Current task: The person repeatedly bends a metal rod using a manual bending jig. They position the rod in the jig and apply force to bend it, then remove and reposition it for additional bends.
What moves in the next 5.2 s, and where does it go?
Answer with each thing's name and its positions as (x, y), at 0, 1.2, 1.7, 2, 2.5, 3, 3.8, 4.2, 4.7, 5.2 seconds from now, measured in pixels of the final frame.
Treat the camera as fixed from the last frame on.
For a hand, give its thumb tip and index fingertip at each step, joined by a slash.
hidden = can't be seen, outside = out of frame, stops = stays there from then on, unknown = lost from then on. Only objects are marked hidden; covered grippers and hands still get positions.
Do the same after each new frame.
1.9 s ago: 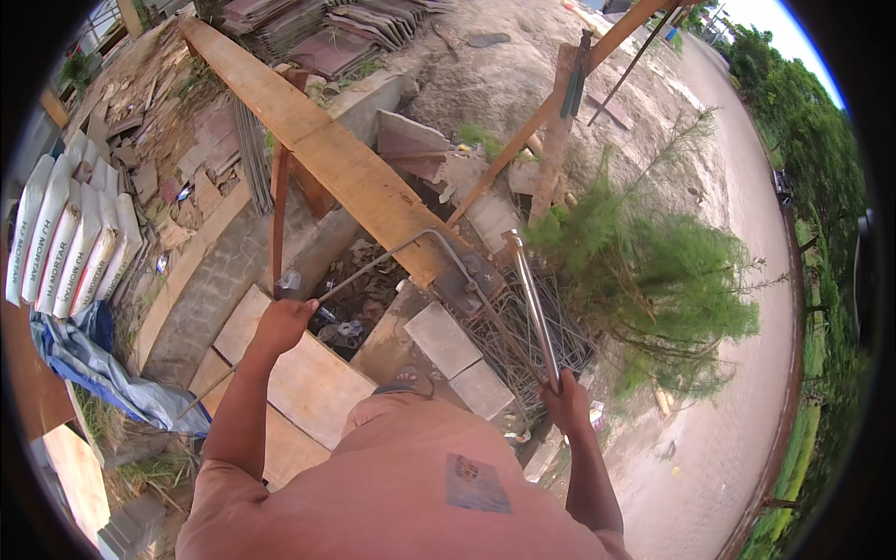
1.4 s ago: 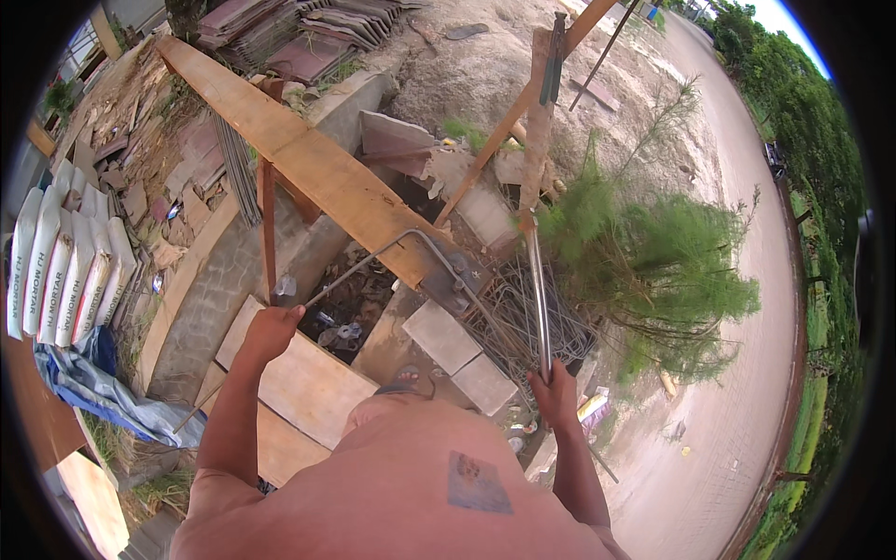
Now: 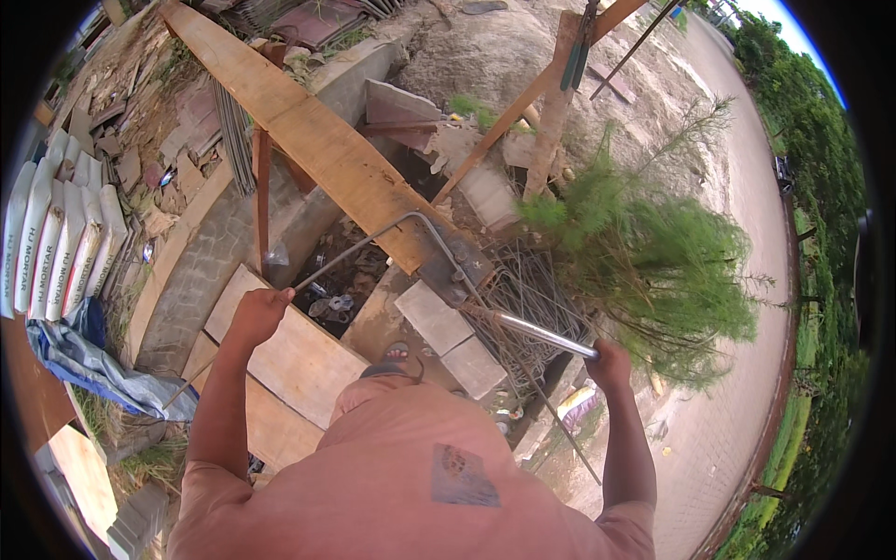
bent steel rebar rod: (427, 223) (428, 233) (445, 219) (421, 236) (439, 241) (442, 259) (428, 227) (436, 236) (406, 258) (421, 232)
chrome rebar bending lever: (539, 332) (552, 276) (542, 230) (504, 209) (526, 216) (516, 308) (516, 317) (528, 329) (532, 340) (534, 334)
left hand: (289, 290)/(274, 314) (289, 302)/(270, 323) (564, 431)/(572, 409) (564, 436)/(562, 422) (542, 484)/(535, 478) (315, 478)/(293, 452) (338, 458)/(333, 466) (308, 422)/(300, 429) (272, 400)/(273, 398) (223, 350)/(225, 358)
right hand: (594, 352)/(599, 353) (604, 257)/(601, 252) (590, 230)/(594, 227) (553, 205)/(555, 202) (578, 223)/(581, 221) (547, 344)/(555, 338) (553, 369)/(568, 368) (554, 391)/(567, 395) (540, 413)/(561, 411) (550, 401)/(566, 408)

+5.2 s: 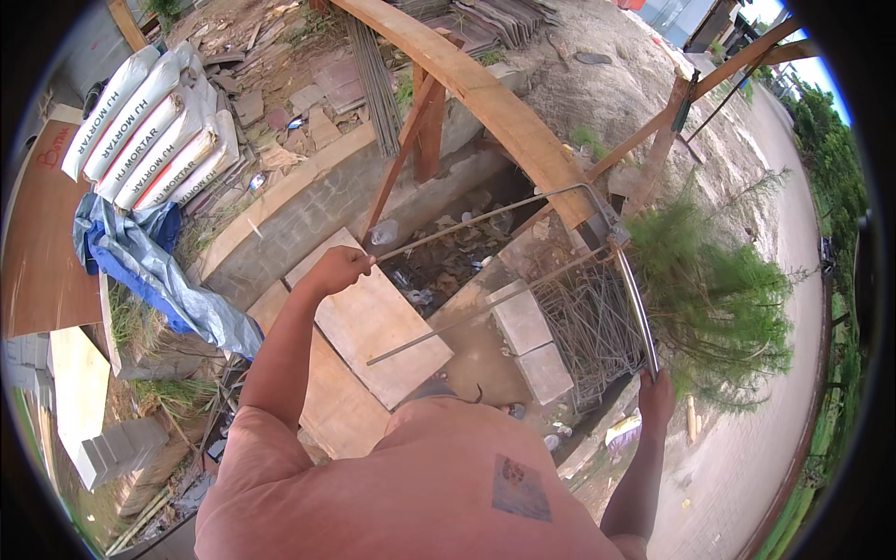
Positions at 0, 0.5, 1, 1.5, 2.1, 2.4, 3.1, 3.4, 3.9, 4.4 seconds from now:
bent steel rebar rod: (592, 196) (595, 202) (592, 200) (586, 194) (667, 168) (809, 83) (666, 231) (659, 234) (640, 197) (537, 176)
chrome rebar bending lever: (638, 311) (630, 307) (620, 302) (620, 303) (645, 302) (657, 291) (682, 374) (683, 375) (698, 359) (671, 304)
left hand: (375, 259)/(364, 273) (439, 279)/(427, 263) (465, 277)/(449, 278) (436, 211)/(423, 203) (505, 295)/(485, 303) (672, 280)/(669, 294) (691, 167)/(687, 179) (679, 171)/(675, 184) (621, 135)/(627, 151) (474, 193)/(485, 202)
right hand: (646, 370)/(655, 380) (636, 366)/(645, 380) (619, 359)/(624, 377) (620, 358)/(626, 373) (606, 352)/(605, 364) (615, 347)/(609, 339) (638, 399)/(632, 405) (640, 400)/(635, 406) (655, 392)/(651, 396) (654, 362)/(656, 363)

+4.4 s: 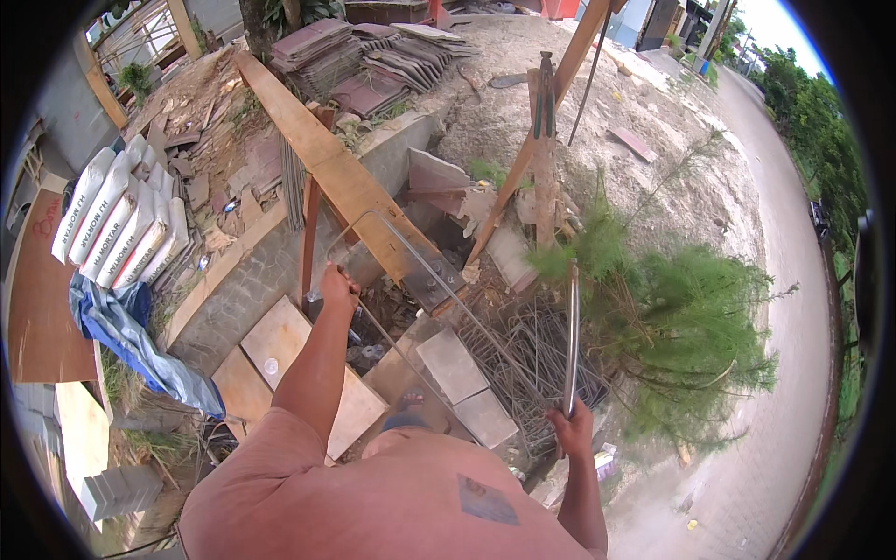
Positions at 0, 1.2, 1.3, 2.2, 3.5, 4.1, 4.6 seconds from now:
bent steel rebar rod: (392, 230) (373, 186) (379, 189) (384, 204) (395, 219) (408, 206) (404, 201)
chrome rebar bending lever: (573, 340) (485, 287) (484, 287) (550, 359) (538, 307) (519, 345) (475, 378)
left hand: (328, 261)/(340, 267) (355, 171)/(338, 155) (357, 171)/(339, 156) (354, 168)/(334, 150) (347, 171)/(336, 150) (350, 164)/(342, 142) (359, 165)/(347, 144)
right hand: (552, 411)/(558, 411) (469, 331)/(475, 334) (469, 332)/(477, 336) (600, 361)/(608, 360) (584, 275)/(593, 277) (567, 396)/(572, 396) (478, 445)/(486, 454)

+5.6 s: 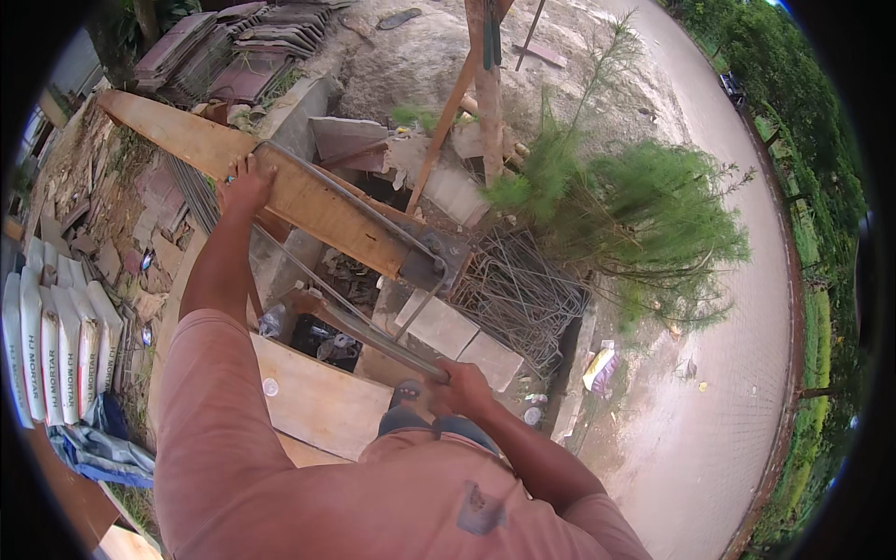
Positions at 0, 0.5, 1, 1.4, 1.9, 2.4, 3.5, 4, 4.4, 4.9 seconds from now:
bent steel rebar rod: (343, 193) (326, 178) (312, 172) (381, 138) (370, 132) (329, 199) (340, 200) stops
chrome rebar bending lever: (375, 337) (326, 372) (453, 199) (559, 164) (577, 161) (485, 235) (523, 341) (479, 378) (503, 242) (469, 232)
left hand: (274, 171)/(249, 155) (260, 314)/(241, 314) (252, 149)/(230, 147) (291, 110)/(284, 112) (250, 102)/(244, 110) (242, 172)/(235, 174) (306, 216)/(297, 194) (378, 362)/(374, 344) (279, 181)/(266, 169) (260, 156)/(247, 157)
right hand: (428, 379)/(434, 369) (416, 374)/(421, 363) (487, 286)/(493, 280) (536, 253)/(538, 262) (542, 251)/(543, 261) (483, 309)/(493, 323) (561, 357)/(578, 359) (526, 400)/(544, 394) (496, 310)/(502, 312) (476, 297)/(483, 307)

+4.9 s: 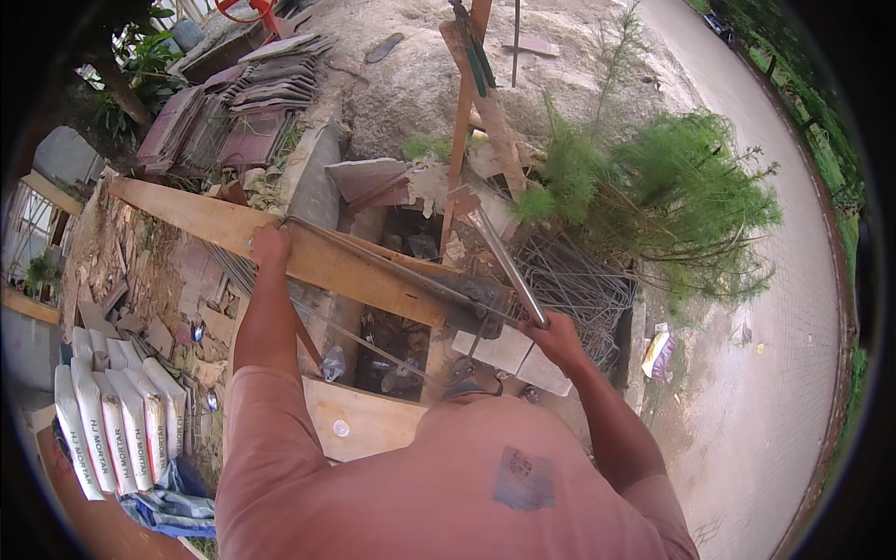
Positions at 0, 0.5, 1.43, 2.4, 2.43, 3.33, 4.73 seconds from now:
bent steel rebar rod: (371, 253) (369, 258) (366, 267) (364, 262) (361, 262) (364, 261) (373, 275)
chrome rebar bending lever: (504, 263) (572, 225) (435, 343) (547, 338) (546, 337) (547, 328) (486, 289)
left hand: (285, 226)/(272, 229) (236, 217)/(235, 220) (274, 304)/(292, 298) (352, 340)/(357, 333) (351, 339)/(357, 332) (345, 335)/(354, 330) (342, 261)/(348, 254)
right hand: (522, 326)/(531, 333) (552, 322)/(560, 329) (494, 394)/(502, 386) (594, 369)/(612, 363) (596, 368)/(613, 362) (604, 346)/(613, 340) (531, 339)/(538, 324)

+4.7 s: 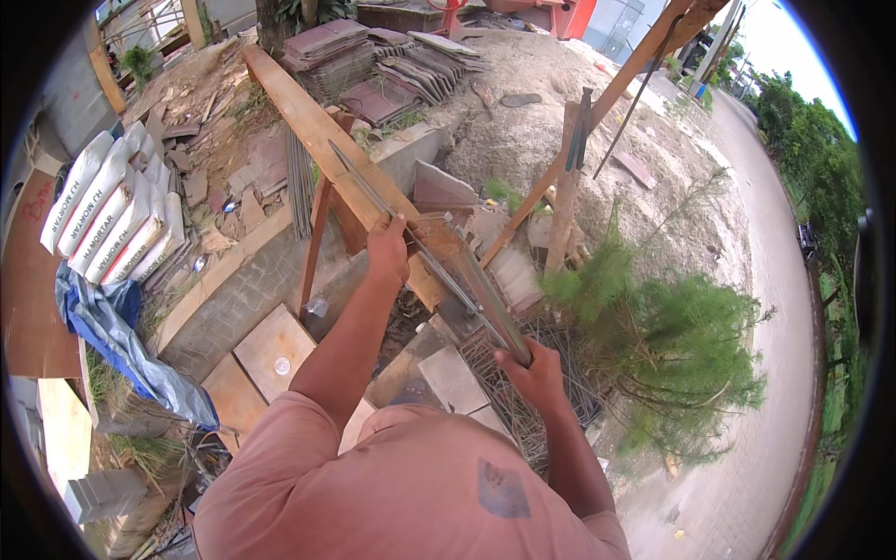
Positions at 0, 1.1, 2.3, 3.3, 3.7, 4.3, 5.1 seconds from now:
bent steel rebar rod: (413, 241) (424, 214) (417, 249) stops
chrome rebar bending lever: (487, 297) (573, 289) (518, 313) (567, 356) (564, 342) (561, 343) (547, 334)
left hand: (399, 214)/(406, 214) (329, 141)/(322, 146) (371, 193)/(359, 172) (376, 186)/(357, 165) (377, 183)/(357, 164) (373, 184)/(356, 163) (366, 181)/(355, 158)
right hand: (497, 354)/(509, 352) (532, 344)/(533, 356) (495, 361)/(499, 378) (604, 340)/(607, 338) (599, 320)/(599, 316) (610, 313)/(609, 309) (615, 316)/(617, 315)

